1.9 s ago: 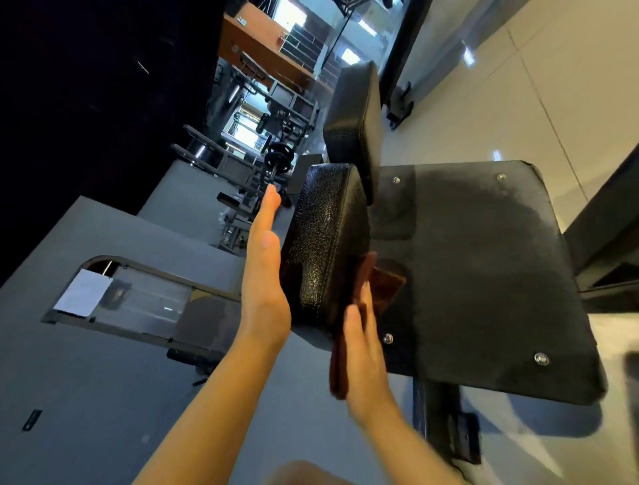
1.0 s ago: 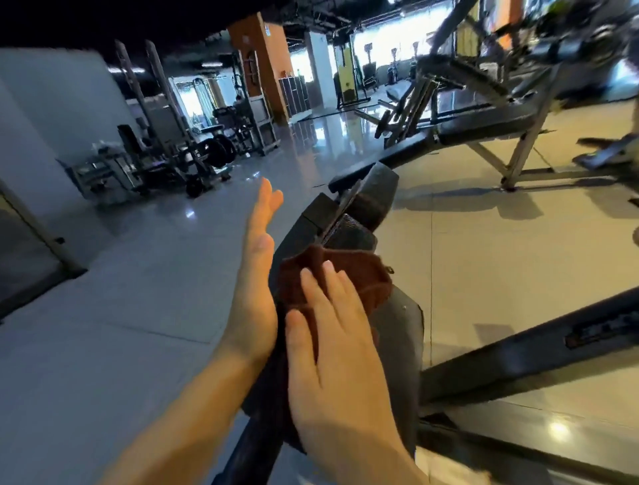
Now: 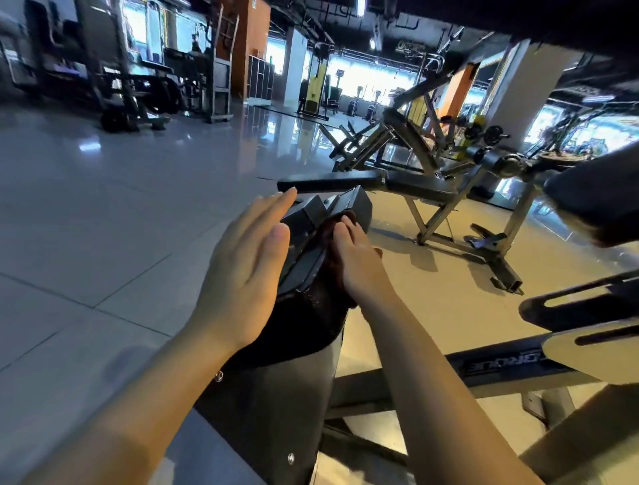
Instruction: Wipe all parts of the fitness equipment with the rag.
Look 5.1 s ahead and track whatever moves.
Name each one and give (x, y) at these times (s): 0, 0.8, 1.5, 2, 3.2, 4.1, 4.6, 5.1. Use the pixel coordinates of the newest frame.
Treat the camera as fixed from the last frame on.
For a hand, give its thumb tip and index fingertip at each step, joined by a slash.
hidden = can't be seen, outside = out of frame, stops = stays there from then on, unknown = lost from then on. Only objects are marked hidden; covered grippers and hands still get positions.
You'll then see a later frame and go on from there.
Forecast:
dark maroon rag: (336, 245) (338, 247) (307, 291) (240, 316) (309, 288) (325, 251) (286, 336) outside
left hand: (283, 223)/(293, 185) (296, 237)/(300, 198) (172, 344)/(179, 300) (126, 348)/(137, 307) (204, 343)/(218, 310) (269, 262)/(283, 228) (268, 343)/(293, 327) outside
right hand: (342, 219)/(344, 208) (340, 210)/(339, 206) (340, 336)/(287, 329) (231, 386)/(175, 366) (287, 294)/(313, 248) (329, 231)/(328, 217) (338, 293)/(300, 285) outside/(29, 243)

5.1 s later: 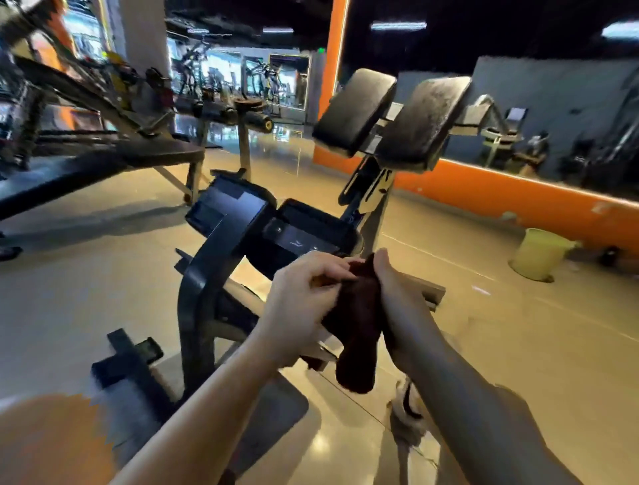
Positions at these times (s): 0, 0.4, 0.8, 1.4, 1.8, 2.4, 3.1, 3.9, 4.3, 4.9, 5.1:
dark maroon rag: (357, 320) (241, 340) (203, 353) (220, 284) (216, 287) (194, 300) (249, 322) (286, 311) (302, 310) (321, 241) (314, 240)
left hand: (346, 286)/(360, 277) (236, 284)/(254, 278) (200, 285)/(198, 282) (224, 245)/(228, 245) (219, 249)/(221, 252) (197, 260)/(200, 257) (249, 300)/(244, 292) (287, 282)/(292, 276) (277, 243)/(280, 236) (245, 231)/(254, 208) (247, 231)/(255, 209)
right hand: (378, 243)/(340, 263) (319, 276)/(283, 299) (283, 295)/(275, 310) (229, 283)/(240, 275) (226, 281)/(239, 273) (230, 285)/(226, 282) (260, 289)/(277, 282) (295, 295)/(310, 285) (338, 265)/(327, 268) (292, 269)/(298, 250) (279, 250)/(287, 235)

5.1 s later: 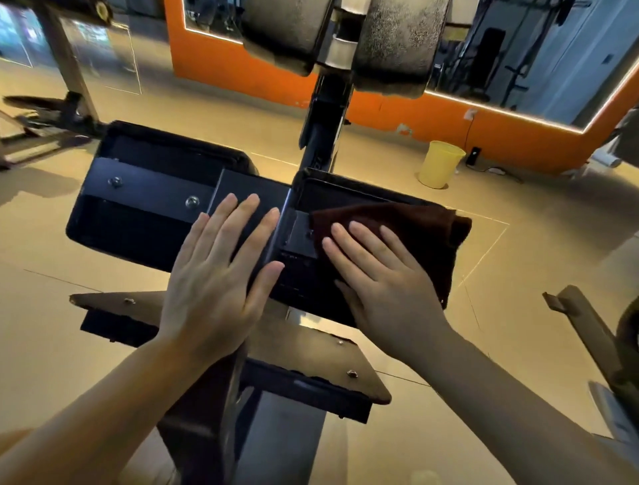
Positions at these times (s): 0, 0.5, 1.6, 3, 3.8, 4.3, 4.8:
dark maroon rag: (399, 245) (402, 246) (415, 228) (403, 293) (403, 300) (359, 300) (295, 286)
left hand: (276, 257)/(268, 207) (272, 254)/(265, 205) (276, 251)/(266, 204) (260, 252)/(264, 206) (261, 252)/(260, 206) (246, 259)/(258, 212) (218, 244)/(246, 200)
right hand: (339, 273)/(331, 240) (346, 270)/(336, 239) (366, 237)/(351, 212) (356, 316)/(337, 290) (360, 324)/(344, 289) (341, 283)/(348, 249) (257, 303)/(284, 244)

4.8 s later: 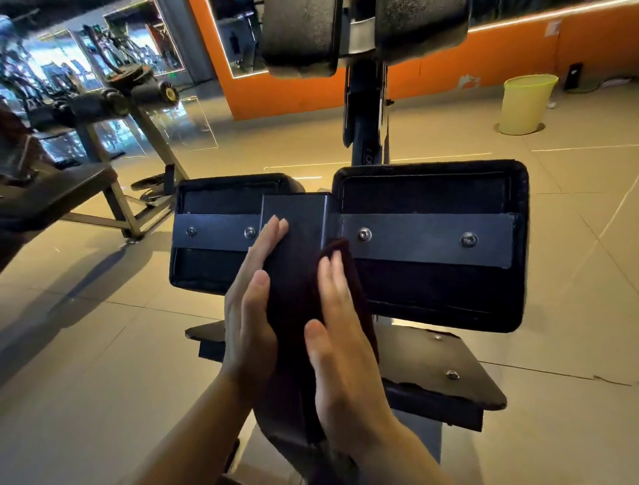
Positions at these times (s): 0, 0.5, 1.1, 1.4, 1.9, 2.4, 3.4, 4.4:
dark maroon rag: (344, 295) (315, 255) (316, 257) (313, 286) (313, 321) (321, 312) (339, 365) (322, 395)
left hand: (264, 269)/(281, 221) (265, 265)/(269, 214) (270, 286)/(274, 236) (275, 289)/(284, 243) (264, 285)/(269, 236) (260, 280)/(274, 238) (266, 285)/(274, 245) (291, 295)/(286, 241)
right hand: (308, 320)/(325, 254) (299, 253)/(331, 195) (298, 248)/(329, 199) (298, 281)/(328, 230) (289, 325)/(329, 272) (293, 297)/(329, 250) (290, 394)/(317, 345) (288, 392)/(321, 349)

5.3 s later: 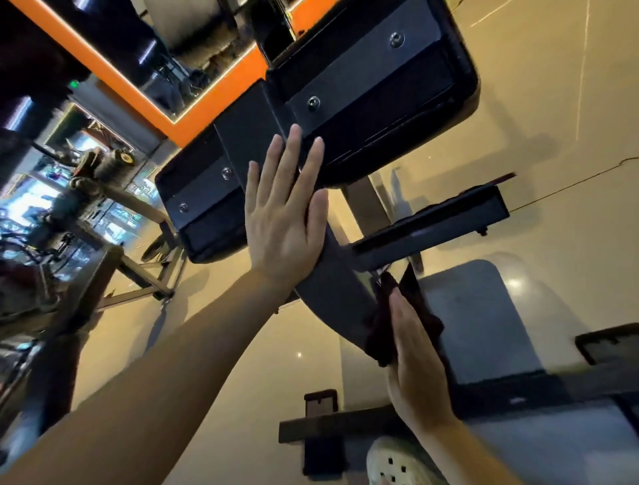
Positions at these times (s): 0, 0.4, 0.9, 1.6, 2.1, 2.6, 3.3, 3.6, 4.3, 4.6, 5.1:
dark maroon rag: (399, 320) (370, 278) (433, 370) (422, 335) (440, 367) (403, 317) (406, 304) (408, 338) (464, 304) (440, 242) (472, 232)
left hand: (317, 182)/(312, 140) (307, 183)/(304, 141) (377, 276)/(381, 239) (384, 285)/(378, 237) (380, 283)/(377, 239) (381, 282)/(379, 237) (389, 290)/(382, 240) (386, 288)/(379, 240) (373, 277)/(362, 226) (343, 251)/(315, 210) (342, 251)/(315, 209)
right hand: (385, 335)/(395, 292) (325, 269)/(340, 230) (421, 353)/(427, 326) (396, 338)/(407, 302) (420, 370)/(433, 328) (364, 325)/(382, 286) (369, 322)/(386, 283) (400, 346)/(417, 309) (472, 283)/(481, 260) (411, 276)/(393, 247) (477, 257)/(434, 227)

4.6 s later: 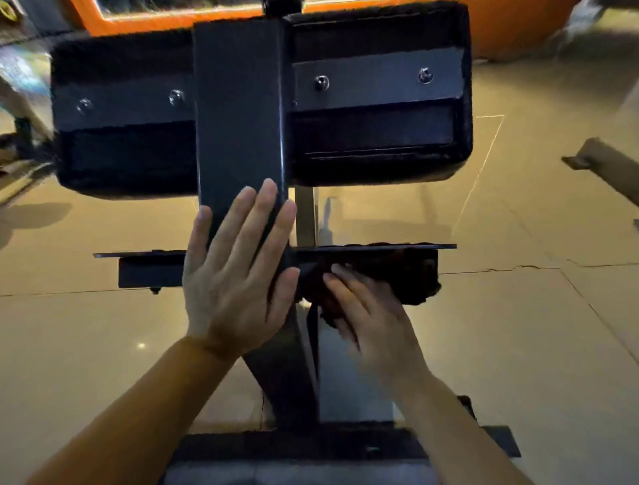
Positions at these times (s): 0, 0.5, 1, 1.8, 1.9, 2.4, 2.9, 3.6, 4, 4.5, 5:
dark maroon rag: (377, 280) (403, 282) (374, 277) (374, 279) (410, 278) (379, 278) (436, 283) (450, 279) (435, 279) (467, 315) (392, 277)
left hand: (289, 251)/(279, 192) (288, 251)/(280, 191) (286, 253)/(278, 194) (286, 252)/(280, 193) (286, 251)/(279, 193) (283, 251)/(272, 192) (416, 276)/(418, 227) (432, 227)/(417, 200) (434, 224)/(413, 197) (453, 230)/(433, 202) (453, 231)/(442, 215)
right hand: (338, 303)/(331, 268) (397, 306)/(373, 264) (357, 293)/(317, 272) (377, 292)/(333, 270) (420, 286)/(371, 263) (374, 290)/(324, 274) (432, 288)/(419, 260) (424, 300)/(439, 260) (435, 274)/(409, 258) (483, 309)/(451, 298) (400, 259)/(385, 261)

